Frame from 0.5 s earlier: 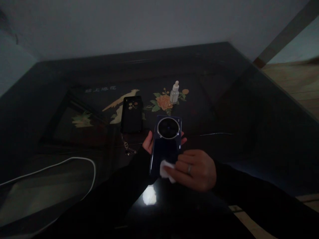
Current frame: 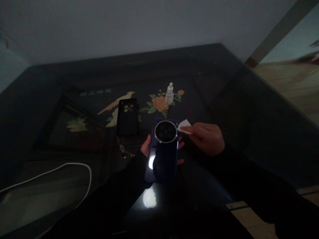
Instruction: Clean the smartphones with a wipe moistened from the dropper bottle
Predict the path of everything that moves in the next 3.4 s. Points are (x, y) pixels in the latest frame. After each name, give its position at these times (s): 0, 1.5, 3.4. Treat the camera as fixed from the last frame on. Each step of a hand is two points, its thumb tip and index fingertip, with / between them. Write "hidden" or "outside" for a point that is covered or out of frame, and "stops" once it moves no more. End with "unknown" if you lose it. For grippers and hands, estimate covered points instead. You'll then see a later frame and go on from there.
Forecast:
white wipe: (184, 126) (184, 133) (165, 143)
left hand: (152, 134)/(172, 133) (145, 133)/(169, 130) (144, 132)/(164, 128)
right hand: (187, 134)/(181, 132) (187, 136)/(182, 134) (166, 154)/(163, 153)

